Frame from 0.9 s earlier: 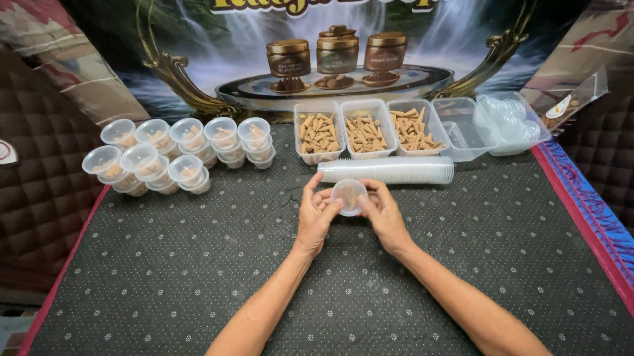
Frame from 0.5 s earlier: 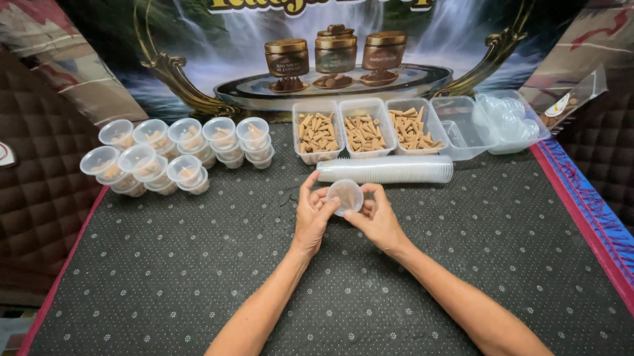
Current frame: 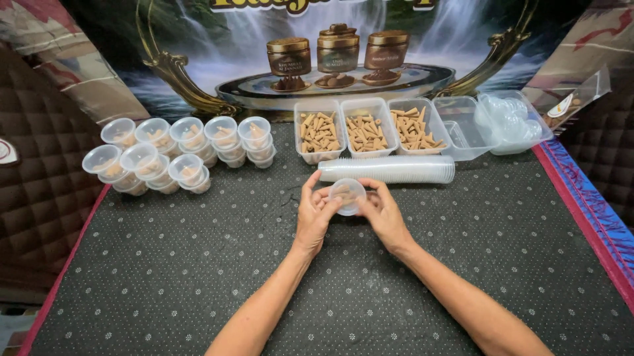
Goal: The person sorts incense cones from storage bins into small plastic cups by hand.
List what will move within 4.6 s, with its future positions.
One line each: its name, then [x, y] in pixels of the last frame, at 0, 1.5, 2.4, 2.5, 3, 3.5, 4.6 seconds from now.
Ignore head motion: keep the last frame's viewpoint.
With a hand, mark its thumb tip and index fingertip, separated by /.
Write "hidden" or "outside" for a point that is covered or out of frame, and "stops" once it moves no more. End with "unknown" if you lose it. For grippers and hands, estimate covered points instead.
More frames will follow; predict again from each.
left hand: [343, 199]/[318, 172] [343, 199]/[318, 172] [341, 198]/[317, 172] [342, 198]/[317, 171] [341, 198]/[317, 172] [342, 197]/[317, 172] [345, 211]/[337, 184]
right hand: [356, 198]/[359, 180] [350, 205]/[359, 184] [350, 212]/[358, 187] [349, 209]/[354, 189] [349, 215]/[357, 190] [360, 195]/[355, 183] [350, 211]/[357, 184]

